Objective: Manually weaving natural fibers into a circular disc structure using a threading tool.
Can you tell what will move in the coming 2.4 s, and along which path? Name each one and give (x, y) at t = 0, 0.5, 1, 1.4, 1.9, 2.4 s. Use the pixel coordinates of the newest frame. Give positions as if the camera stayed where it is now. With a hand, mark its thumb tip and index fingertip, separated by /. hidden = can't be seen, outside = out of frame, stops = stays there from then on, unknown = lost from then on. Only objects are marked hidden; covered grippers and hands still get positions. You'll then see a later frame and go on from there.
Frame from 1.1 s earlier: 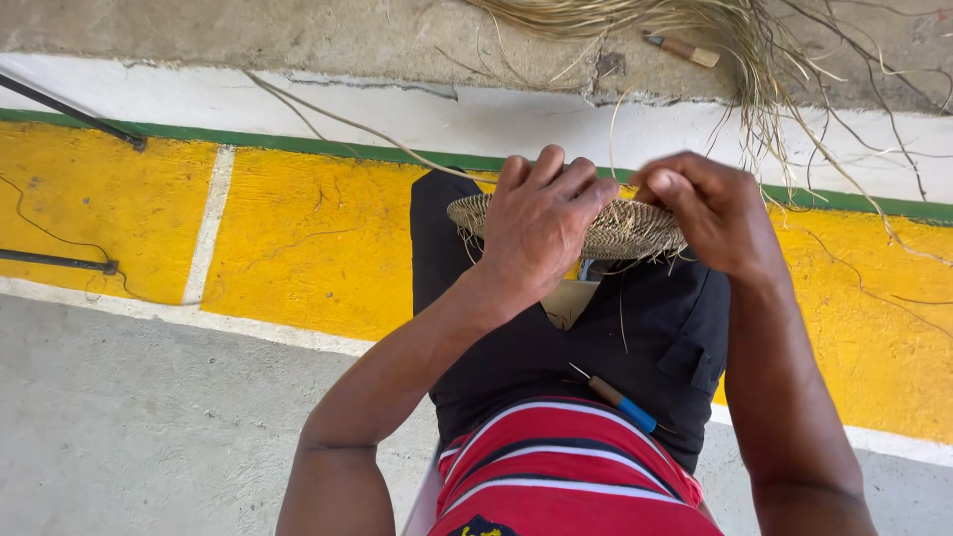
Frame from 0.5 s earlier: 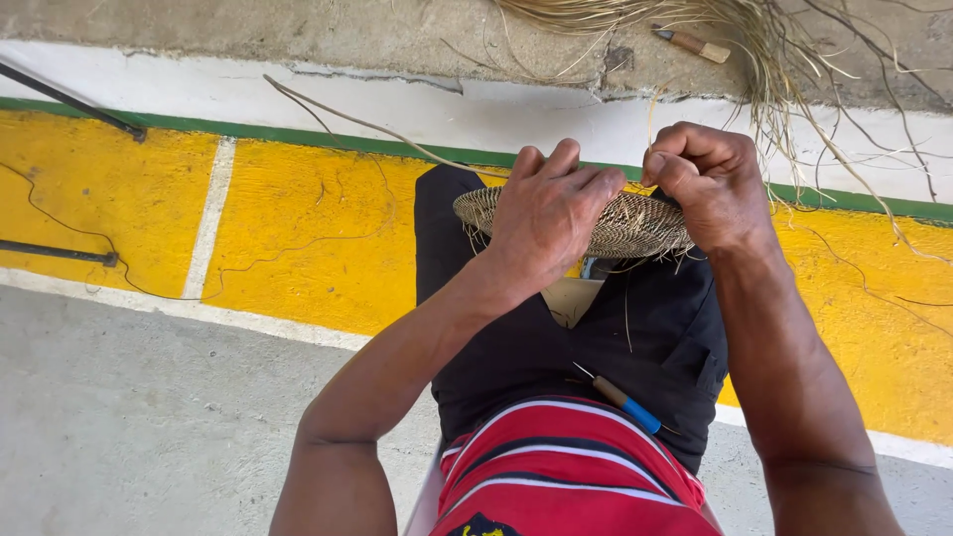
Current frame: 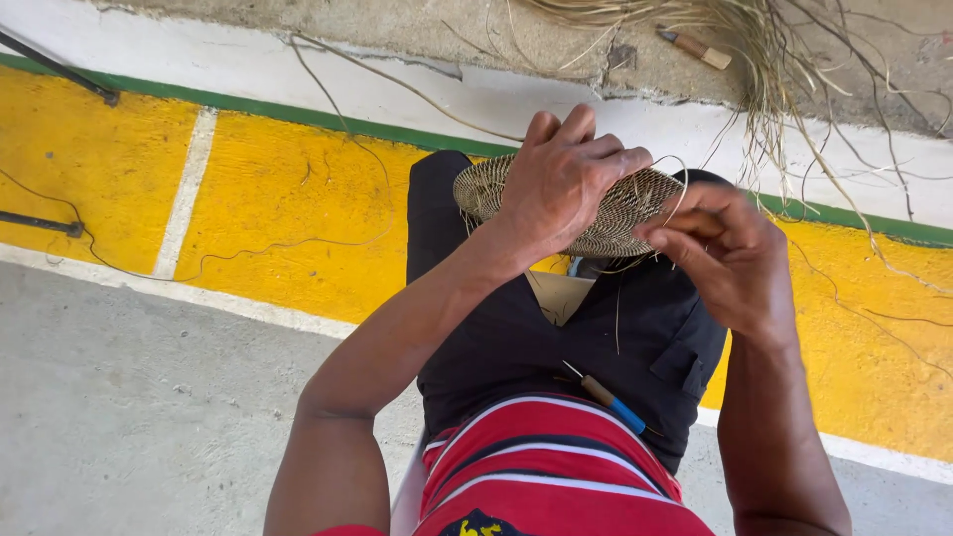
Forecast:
woven fiber disc: (570, 205) (578, 206) (578, 207) (584, 211) stops
thin pale fiber strand: (682, 167) (685, 150) (683, 152) (664, 180) (669, 118) (661, 113)
right hand: (660, 239)/(683, 208) (648, 189)/(674, 187) (638, 177)/(657, 169) (661, 187)/(659, 164) (698, 49)/(694, 64) (676, 80)/(674, 93)

